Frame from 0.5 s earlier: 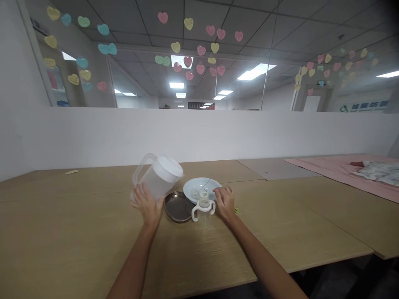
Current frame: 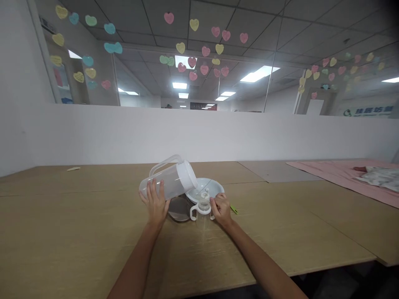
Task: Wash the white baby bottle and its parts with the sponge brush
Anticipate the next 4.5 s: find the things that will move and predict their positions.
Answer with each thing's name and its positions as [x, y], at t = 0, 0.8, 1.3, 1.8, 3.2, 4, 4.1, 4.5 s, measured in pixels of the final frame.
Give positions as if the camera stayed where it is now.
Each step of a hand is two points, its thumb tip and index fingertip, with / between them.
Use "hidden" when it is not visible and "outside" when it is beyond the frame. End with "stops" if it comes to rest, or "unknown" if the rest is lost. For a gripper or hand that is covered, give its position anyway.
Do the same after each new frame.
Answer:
translucent pitcher with white lid: [163, 178] [168, 176] [181, 188] [179, 186] [149, 181] [149, 184] stops
yellow sponge brush with green handle: [233, 208] [233, 208] [233, 208] [233, 208] [227, 197] [226, 187] stops
clear bottle nipple with straw: [197, 193] [197, 193] [197, 193] [197, 193] [197, 193] [204, 192] [203, 192] [195, 183]
right hand: [212, 199]/[215, 211] [211, 200]/[214, 212] [211, 200]/[214, 212] [211, 200]/[214, 212] [226, 200]/[226, 200] [225, 196]/[225, 198] stops

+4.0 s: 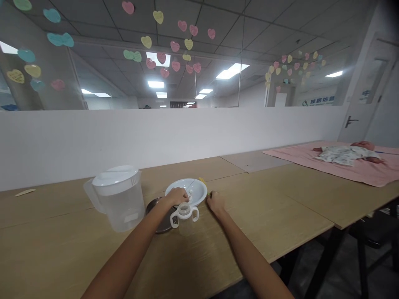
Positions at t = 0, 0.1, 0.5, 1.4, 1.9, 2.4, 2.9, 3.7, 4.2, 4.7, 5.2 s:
yellow sponge brush with green handle: [206, 188] [206, 187] [207, 187] [204, 181] [186, 198] [194, 190] [188, 194] [198, 184] [200, 178] [198, 188] [191, 194]
clear bottle nipple with straw: [186, 195] [186, 195] [176, 188] [169, 202] [167, 198] [164, 195] [165, 195] [158, 196] [156, 207] [160, 215] hidden
left hand: [188, 202]/[188, 204] [187, 200]/[188, 201] [174, 184]/[177, 183] [170, 205]/[170, 199] [170, 201]/[171, 199] [165, 198]/[167, 196] [167, 199]/[168, 196] [158, 197]/[160, 197] [161, 206]/[161, 204] [165, 209]/[167, 205] [171, 206]/[171, 199]
right hand: [209, 196]/[209, 197] [209, 195]/[209, 197] [211, 195]/[210, 197] [212, 187]/[208, 190] [196, 194]/[200, 202] [206, 189]/[202, 193] [196, 191]/[199, 191] [205, 186]/[209, 188] [211, 188]/[208, 187] [209, 193]/[204, 190] [206, 194]/[199, 193]

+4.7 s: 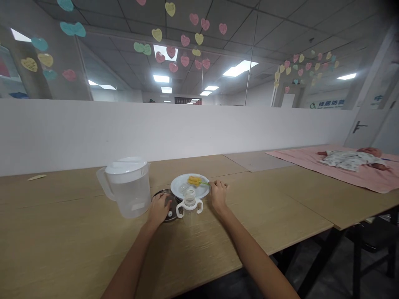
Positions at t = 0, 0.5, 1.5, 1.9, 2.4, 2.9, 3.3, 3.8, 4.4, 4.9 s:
yellow sponge brush with green handle: [203, 183] [196, 187] [189, 182] [189, 188] [193, 185] [199, 181] stops
clear bottle cap: hidden hidden [174, 182] [172, 191] [168, 192] stops
left hand: [171, 200]/[172, 196] [176, 198]/[176, 191] [174, 195]/[170, 183] [174, 193]/[171, 187] [173, 195]/[168, 186] [165, 196]/[166, 186] stops

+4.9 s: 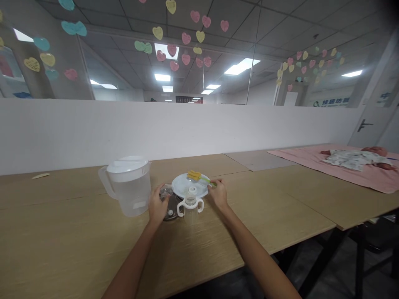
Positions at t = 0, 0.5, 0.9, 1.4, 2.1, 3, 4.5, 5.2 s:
yellow sponge brush with green handle: [202, 179] [204, 178] [203, 176] [203, 176] [200, 180] [198, 182] [208, 170] [204, 171]

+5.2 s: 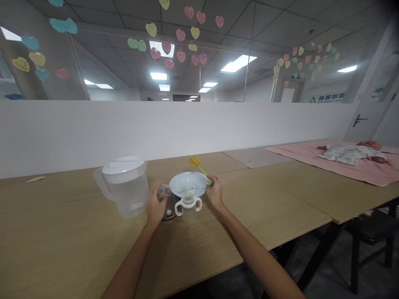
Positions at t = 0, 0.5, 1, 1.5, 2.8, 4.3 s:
yellow sponge brush with green handle: [201, 169] [205, 169] [221, 166] [218, 170] [183, 188] [192, 183]
right hand: [210, 186]/[207, 177] [211, 185]/[210, 178] [219, 181]/[221, 174] [221, 178]/[220, 175] [203, 189]/[199, 187] [213, 175]/[211, 185]

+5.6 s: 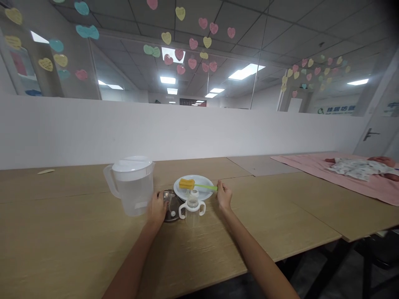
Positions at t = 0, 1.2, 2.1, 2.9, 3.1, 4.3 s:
yellow sponge brush with green handle: [198, 186] [211, 189] [205, 188] [207, 184] [201, 187] [199, 183]
left hand: [165, 201]/[165, 192] [169, 200]/[169, 199] [176, 198]/[178, 197] [179, 199]/[181, 197] [180, 198]/[182, 197] [181, 193]/[180, 191]
right hand: [220, 180]/[216, 188] [229, 181]/[221, 184] [218, 181]/[211, 186] [222, 180]/[216, 184] [216, 180]/[210, 185] [218, 178]/[214, 183]

